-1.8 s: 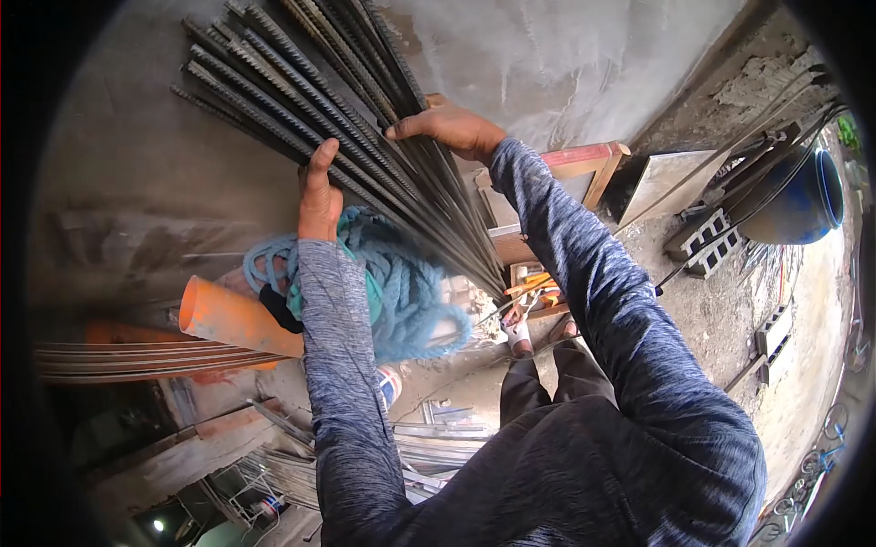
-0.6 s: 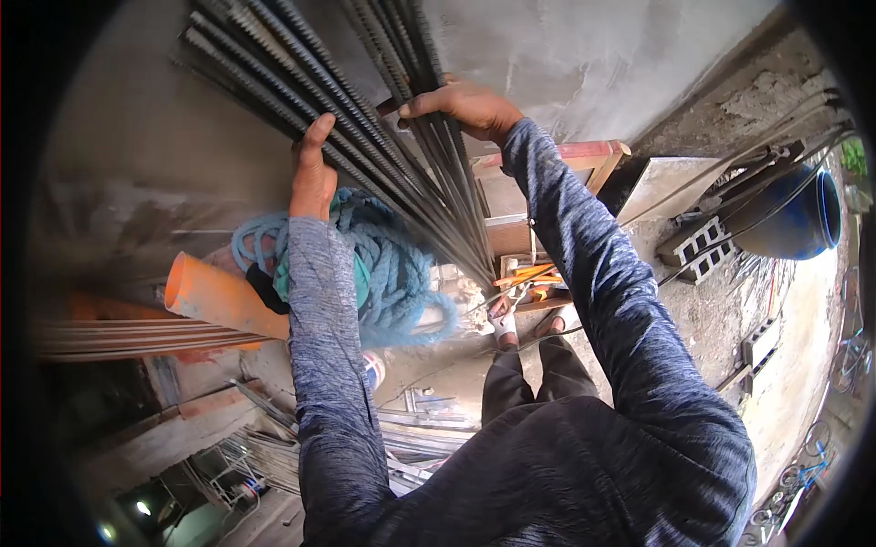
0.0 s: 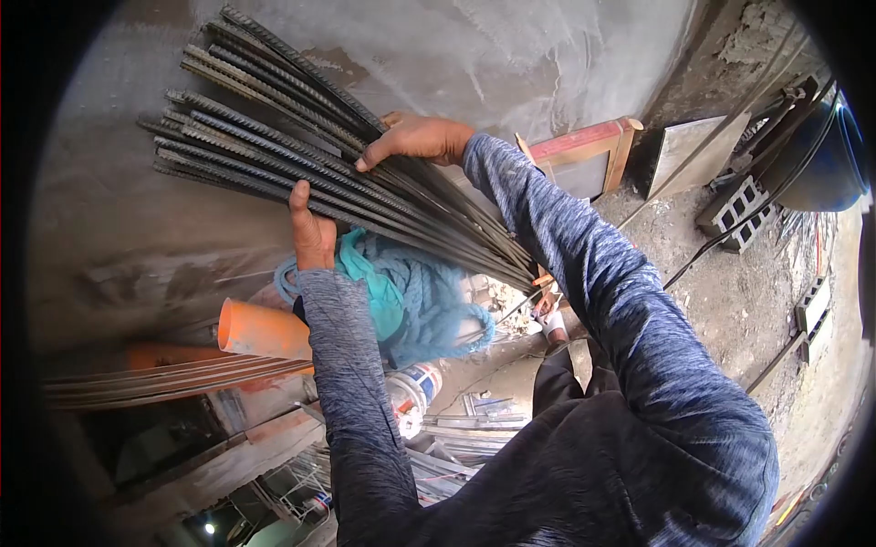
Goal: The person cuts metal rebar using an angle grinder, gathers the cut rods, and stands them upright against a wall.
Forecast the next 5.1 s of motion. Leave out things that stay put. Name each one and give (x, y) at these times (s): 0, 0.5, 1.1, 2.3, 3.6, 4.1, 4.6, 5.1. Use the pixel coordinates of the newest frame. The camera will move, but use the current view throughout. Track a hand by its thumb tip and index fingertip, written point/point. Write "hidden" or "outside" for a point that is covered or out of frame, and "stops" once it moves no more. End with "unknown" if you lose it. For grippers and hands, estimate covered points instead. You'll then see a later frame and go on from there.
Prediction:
bundle of cut steel rebar rods: (359, 181) (356, 184) (359, 188) (336, 172) (399, 154) (406, 164) (373, 153) (368, 164)
left hand: (301, 182)/(306, 158) (303, 182)/(308, 159) (303, 185)/(312, 165) (364, 134)/(328, 135) (383, 127)/(386, 119) (388, 128)/(396, 121) (414, 128)/(414, 115) (317, 153)/(283, 159)
right hand: (361, 168)/(353, 153) (364, 170)/(356, 160) (365, 161)/(363, 153) (390, 141)/(385, 135) (411, 111)/(408, 111) (407, 117)/(412, 114) (343, 118)/(389, 47) (357, 117)/(389, 68)

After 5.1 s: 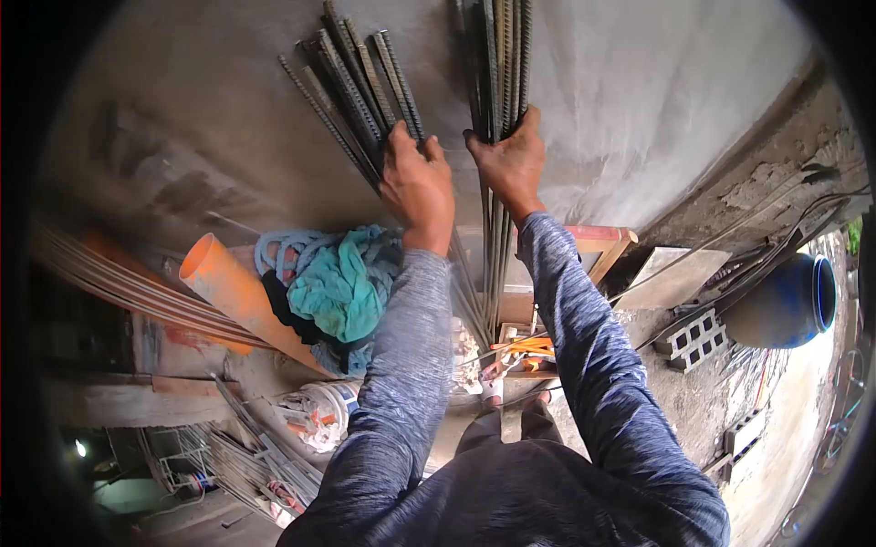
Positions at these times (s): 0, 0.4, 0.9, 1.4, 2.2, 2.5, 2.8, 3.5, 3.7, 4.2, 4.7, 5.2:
bundle of cut steel rebar rods: (465, 171) (468, 168) (470, 166) (452, 163) (452, 185) (453, 177) (451, 170) (438, 174) (440, 174) (454, 174) (459, 179) (450, 158)
left hand: (432, 140)/(405, 127) (427, 123)/(409, 126) (469, 123)/(453, 136) (387, 80)/(354, 70) (384, 81)/(354, 68) (379, 82)/(348, 72) (377, 86)/(342, 67) (398, 80)/(392, 81) (396, 88)/(385, 87) (420, 82)/(432, 71) (453, 77)/(475, 45) (414, 149)/(393, 134)
right hand: (474, 133)/(515, 114) (472, 134)/(514, 119) (478, 137)/(514, 113) (464, 145)/(522, 112) (466, 148)/(517, 118) (467, 148)/(519, 114) (469, 147)/(520, 113) (469, 145)/(517, 117) (472, 145)/(520, 117) (468, 148)/(518, 117) (455, 147)/(530, 114) (458, 145)/(532, 114)

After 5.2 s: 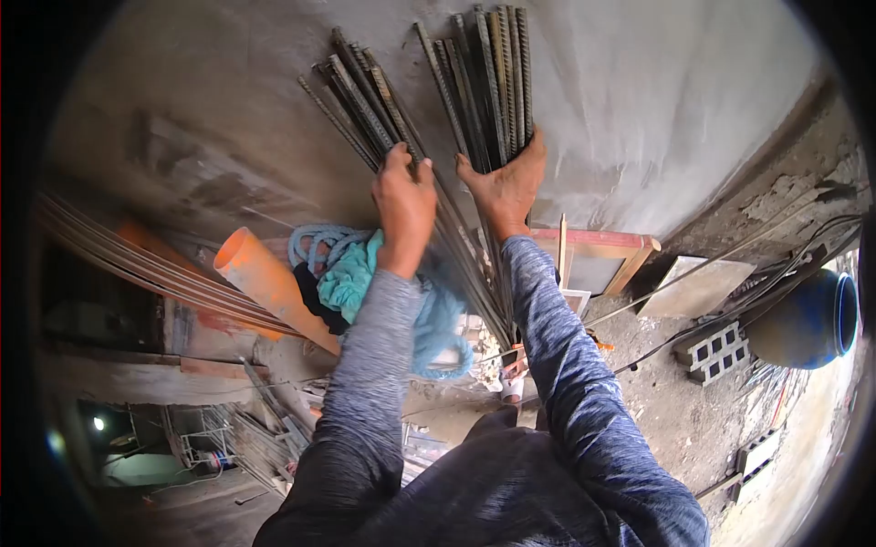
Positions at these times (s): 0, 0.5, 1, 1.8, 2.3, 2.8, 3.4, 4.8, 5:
bundle of cut steel rebar rods: (458, 171) (459, 170) (458, 163) (461, 171) (467, 169) (458, 168) (458, 168) (478, 162) (467, 170)
left hand: (425, 163)/(406, 148) (433, 169)/(407, 152) (444, 174)/(412, 155) (431, 160)/(423, 157) (467, 179)/(470, 172) (397, 141)/(370, 140) (390, 151)/(380, 159) (493, 164)/(487, 149) (487, 158)/(485, 152)
right hand: (467, 158)/(538, 127) (462, 158)/(536, 125) (464, 159)/(537, 127) (460, 160)/(536, 127) (454, 161)/(532, 122) (456, 145)/(539, 114) (457, 146)/(538, 115) (489, 141)/(516, 119) (444, 149)/(542, 116)

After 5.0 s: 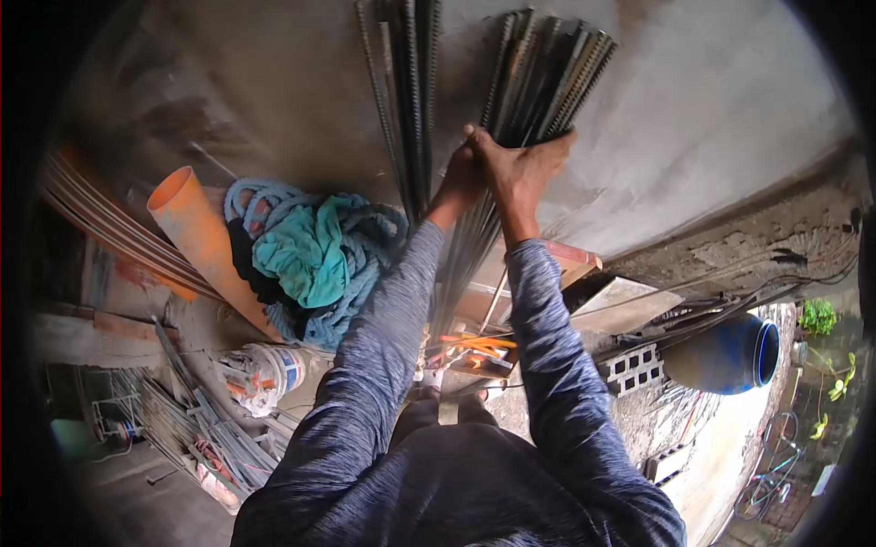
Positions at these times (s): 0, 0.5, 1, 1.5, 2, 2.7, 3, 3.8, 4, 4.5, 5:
bundle of cut steel rebar rods: (482, 157) (466, 157) (479, 147) (481, 143) (470, 156) (471, 157) (475, 156) (475, 144) (481, 144) (489, 142) (489, 135)
left hand: (501, 150)/(496, 144) (433, 143)/(402, 125) (432, 124)/(417, 121) (456, 126)/(437, 125) (477, 146)/(469, 124) (408, 145)/(396, 146) (434, 163)/(427, 161) (464, 166)/(461, 144) (434, 94)/(416, 87) (445, 84)/(420, 75) (473, 95)/(465, 88)

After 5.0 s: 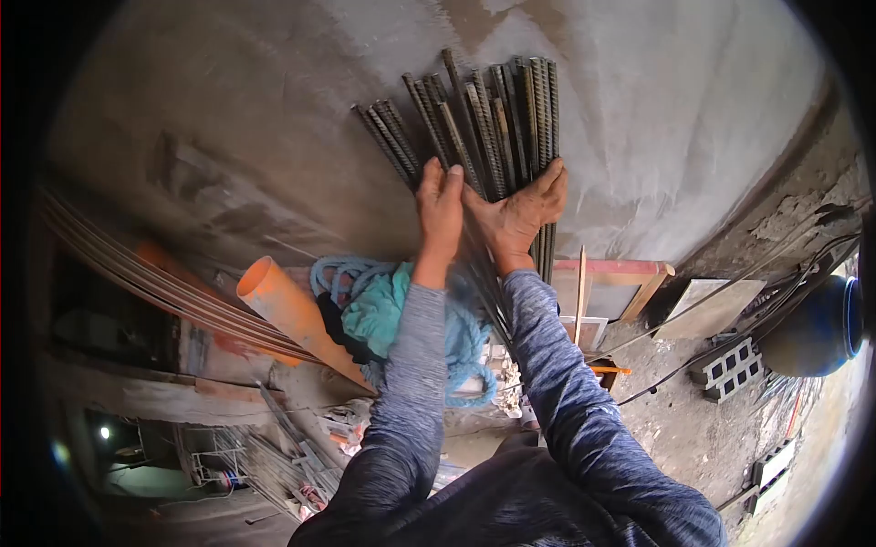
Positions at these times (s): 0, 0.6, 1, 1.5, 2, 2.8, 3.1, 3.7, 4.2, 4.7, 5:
bundle of cut steel rebar rods: (490, 194) (505, 197) (495, 198) (492, 196) (505, 195) (509, 198) (509, 196) (509, 195) (507, 196) (508, 192) (515, 188)
left hand: (461, 165)/(457, 157) (449, 154)/(410, 136) (401, 118)/(374, 105) (417, 115)/(396, 98) (474, 162)/(428, 148) (399, 140)/(383, 138) (399, 142)/(382, 137) (410, 143)/(391, 141) (412, 139)/(389, 141) (421, 142)/(399, 142) (455, 170)/(419, 149)

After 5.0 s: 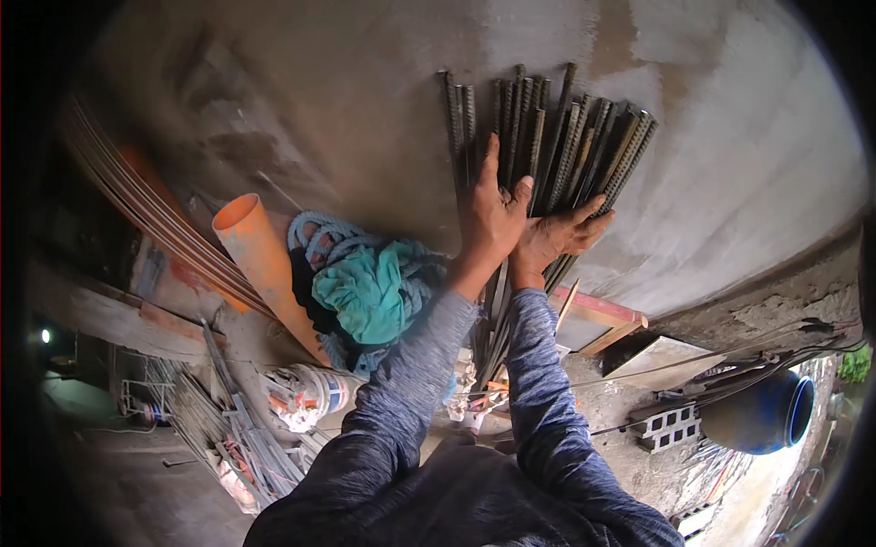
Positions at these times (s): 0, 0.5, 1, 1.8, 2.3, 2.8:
bundle of cut steel rebar rods: (534, 205) (540, 200) (537, 209) (499, 234) (480, 226) (480, 226)
left hand: (523, 178)/(492, 143) (465, 151)/(458, 149) (463, 154)/(459, 174) (458, 160)/(453, 161) (408, 466)/(404, 459) (476, 460)/(470, 460)
right hand: (512, 191)/(607, 201) (504, 195)/(606, 201) (531, 206)/(618, 209) (539, 206)/(559, 187) (704, 345)/(657, 313) (555, 532)/(565, 530)

